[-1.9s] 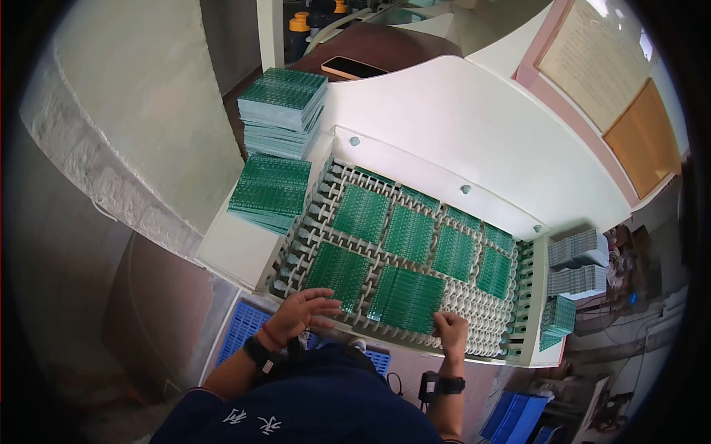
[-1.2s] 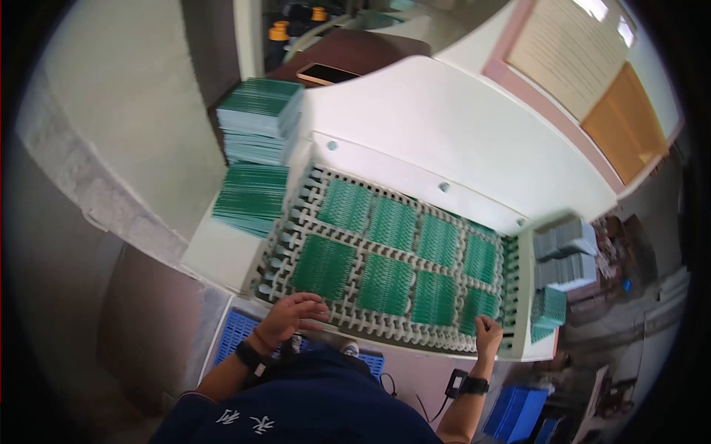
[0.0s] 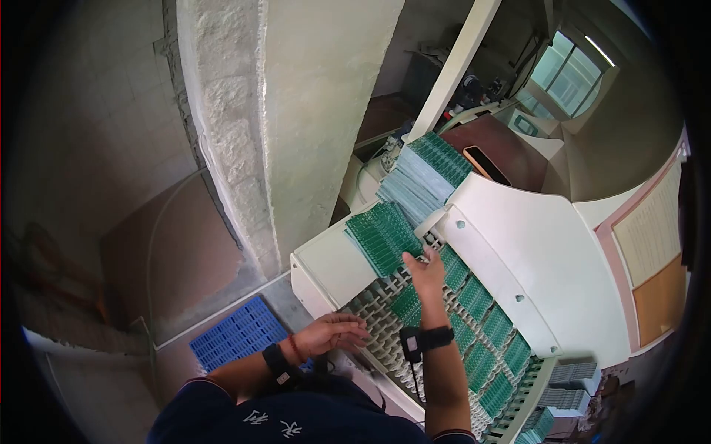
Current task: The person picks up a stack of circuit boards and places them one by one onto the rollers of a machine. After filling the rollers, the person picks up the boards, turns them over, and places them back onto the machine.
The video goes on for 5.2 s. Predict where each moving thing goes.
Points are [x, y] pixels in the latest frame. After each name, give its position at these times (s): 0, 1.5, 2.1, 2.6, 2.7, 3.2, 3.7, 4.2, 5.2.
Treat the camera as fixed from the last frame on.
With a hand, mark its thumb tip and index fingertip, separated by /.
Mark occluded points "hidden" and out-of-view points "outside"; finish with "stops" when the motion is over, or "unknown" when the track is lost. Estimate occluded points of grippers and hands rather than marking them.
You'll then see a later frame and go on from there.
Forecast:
stack of green circuit boards: [383, 235] [411, 347] [383, 350] [386, 349] [396, 352] [401, 357] [412, 362] [408, 363] [388, 356]
green circuit board: hidden hidden [432, 317] [448, 311] stops
green circuit board: hidden hidden hidden [481, 344] [509, 316] stops
green circuit board: hidden hidden hidden hidden hidden [483, 371] [503, 356] stops
green circuit board: hidden hidden hidden hidden hidden hidden hidden [508, 388] [546, 361]
left hand: [354, 323]/[364, 325] [392, 349]/[401, 340] [362, 343]/[378, 337] [365, 349]/[376, 339] [378, 351]/[388, 343] [387, 352]/[398, 348] [397, 359]/[405, 354] [392, 361]/[403, 355] [365, 353]/[384, 346]
right hand: [404, 254]/[424, 247] [433, 374]/[430, 375] [418, 345]/[413, 346] [447, 377]/[448, 377] [442, 378]/[445, 377] [481, 388]/[477, 389] [438, 387]/[434, 387] [499, 405]/[504, 406] [429, 355]/[426, 363]

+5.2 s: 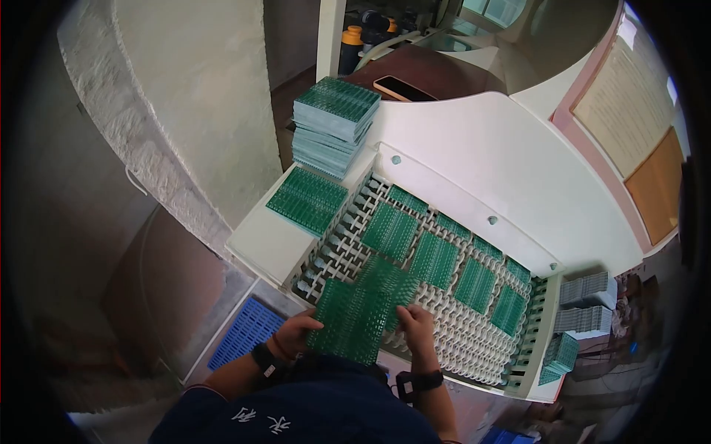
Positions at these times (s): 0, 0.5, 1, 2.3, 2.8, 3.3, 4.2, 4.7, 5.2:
stack of green circuit boards: [348, 322] [350, 320] [378, 321] [373, 326] [350, 330] [350, 323] [361, 323] [370, 332] [369, 330]
green circuit board: [387, 289] [399, 236] stops
green circuit board: hidden [413, 301] [441, 289] stops
green circuit board: hidden hidden hidden hidden [378, 299] [380, 276] stops
green circuit board: hidden hidden hidden hidden hidden hidden [460, 330] [465, 322] [493, 273]
green circuit board: hidden hidden hidden hidden hidden hidden [503, 347] [513, 336] [513, 336]
left hand: [318, 325]/[341, 312] [325, 322]/[342, 310] [356, 322]/[365, 316] [354, 324]/[365, 318] [320, 332]/[341, 319] [330, 326]/[342, 317] [345, 323]/[355, 315] [345, 333]/[361, 325] [349, 332]/[361, 326]
right hand: [401, 309]/[401, 318] [432, 318]/[425, 322] [415, 340]/[412, 340] [407, 345]/[404, 347] [392, 327]/[389, 330] [382, 336]/[381, 343] [516, 353]/[511, 359] [456, 345]/[474, 334] [426, 345]/[429, 343]

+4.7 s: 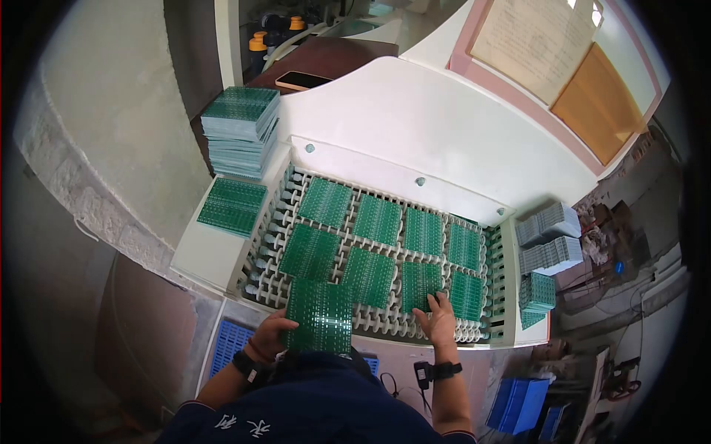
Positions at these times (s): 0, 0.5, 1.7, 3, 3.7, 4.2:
stack of green circuit boards: [319, 316] [317, 315] [300, 314] [328, 310] [331, 314] [321, 314]
green circuit board: [421, 286] [424, 224] stops
green circuit board: hidden hidden hidden hidden [466, 292] [460, 241]
left hand: [295, 323]/[309, 312] [298, 321]/[309, 313] [280, 318]/[291, 310] [307, 307]/[319, 308] [306, 310]/[320, 311] [301, 310]/[311, 312]
right hand: [418, 311]/[433, 296] [381, 317]/[385, 315] [337, 321]/[334, 325] [356, 334]/[361, 323] [475, 308]/[484, 299] [355, 324]/[355, 327]

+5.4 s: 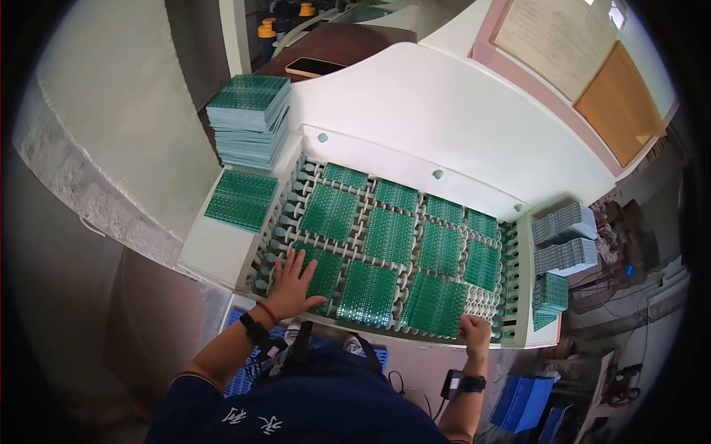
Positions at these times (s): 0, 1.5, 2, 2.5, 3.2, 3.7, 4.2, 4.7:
stack of green circuit boards: [241, 200] [234, 215] [234, 269] [199, 244] [281, 285] [309, 301] [297, 304] [297, 298]
green circuit board: [313, 273] [326, 194] stops
green circuit board: [423, 303] [426, 219] stops
green circuit board: [440, 307] [473, 240] stops
green circuit board: hidden hidden hidden hidden hidden [351, 292] [303, 255] [313, 229]
left hand: [323, 300]/[312, 262] [239, 248]/[243, 224] [227, 312]/[237, 290] [188, 251]/[163, 229] [243, 299]/[256, 269] [294, 305]/[305, 291] [272, 309]/[282, 288] [277, 299]/[291, 288]
right hand: [465, 317]/[462, 319] [362, 308]/[365, 297] [255, 267]/[251, 272] [224, 255]/[223, 237] [302, 308]/[300, 289] [384, 308]/[386, 316] [339, 278]/[339, 288] [375, 294]/[374, 300]

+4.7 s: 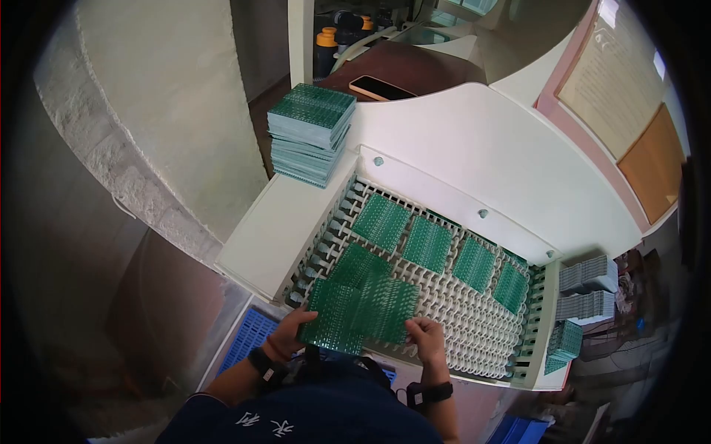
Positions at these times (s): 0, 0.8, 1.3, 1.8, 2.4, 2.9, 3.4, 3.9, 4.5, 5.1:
stack of green circuit boards: [333, 316] [370, 325] [363, 327] [363, 324] [333, 324] [332, 314] [350, 322] [359, 331] [366, 331] [330, 328]
green circuit board: [388, 310] [440, 239] stops
green circuit board: hidden hidden [504, 321] [507, 306] stops
green circuit board: hidden hidden hidden hidden [342, 289] [364, 267] stops
green circuit board: hidden hidden hidden hidden hidden [385, 311] [425, 292] stops
green circuit board: hidden hidden hidden hidden hidden hidden [459, 323] [462, 313] [466, 299] [466, 299]
green circuit board: hidden hidden hidden hidden hidden hidden hidden [470, 325] [505, 322] [505, 322]
left hand: [314, 315]/[328, 306] [351, 324]/[360, 319] [337, 326]/[352, 318] [338, 327]/[349, 317] [307, 325]/[320, 311] [316, 314]/[326, 305] [331, 320]/[339, 316] [340, 330]/[349, 325] [344, 328]/[355, 324] [300, 329]/[323, 317]
right hand: [408, 322]/[406, 328] [406, 344]/[403, 341] [513, 336]/[517, 334] [399, 340]/[399, 343] [373, 309]/[371, 315] [414, 324]/[412, 330] [466, 339]/[471, 335] [481, 343]/[476, 344] [430, 344]/[430, 340] [421, 332]/[418, 338]

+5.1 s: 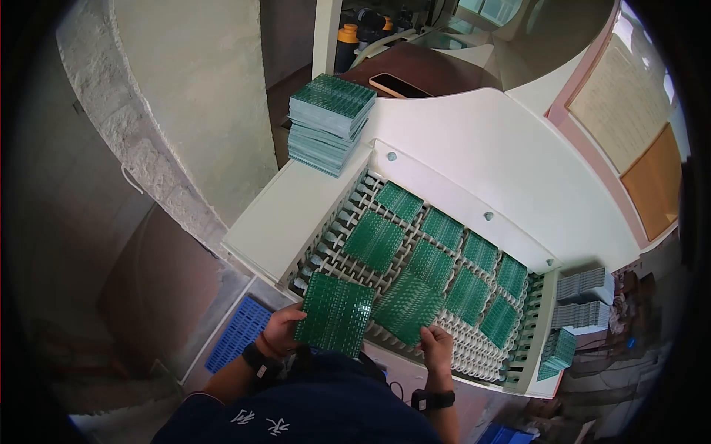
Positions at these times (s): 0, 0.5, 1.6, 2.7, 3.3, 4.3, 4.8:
stack of green circuit boards: [334, 314] [332, 319] [360, 322] [333, 315] [333, 310] [360, 323] [368, 309]
green circuit board: [407, 307] [365, 272] stops
green circuit board: hidden [392, 308] [418, 306] [420, 282] [427, 265] stops
green circuit board: hidden hidden [494, 339] [501, 321] stops
left hand: [305, 313]/[328, 303] [309, 318]/[324, 306] [344, 317]/[355, 312] [312, 309]/[326, 305] [304, 305]/[321, 301] [336, 275]/[349, 299] [341, 294]/[350, 304]
right hand: [421, 327]/[418, 333] [406, 327]/[402, 330] [495, 354]/[489, 358] [402, 309]/[416, 296] [378, 303]/[383, 306] [385, 338]/[381, 341] [393, 328]/[387, 332]

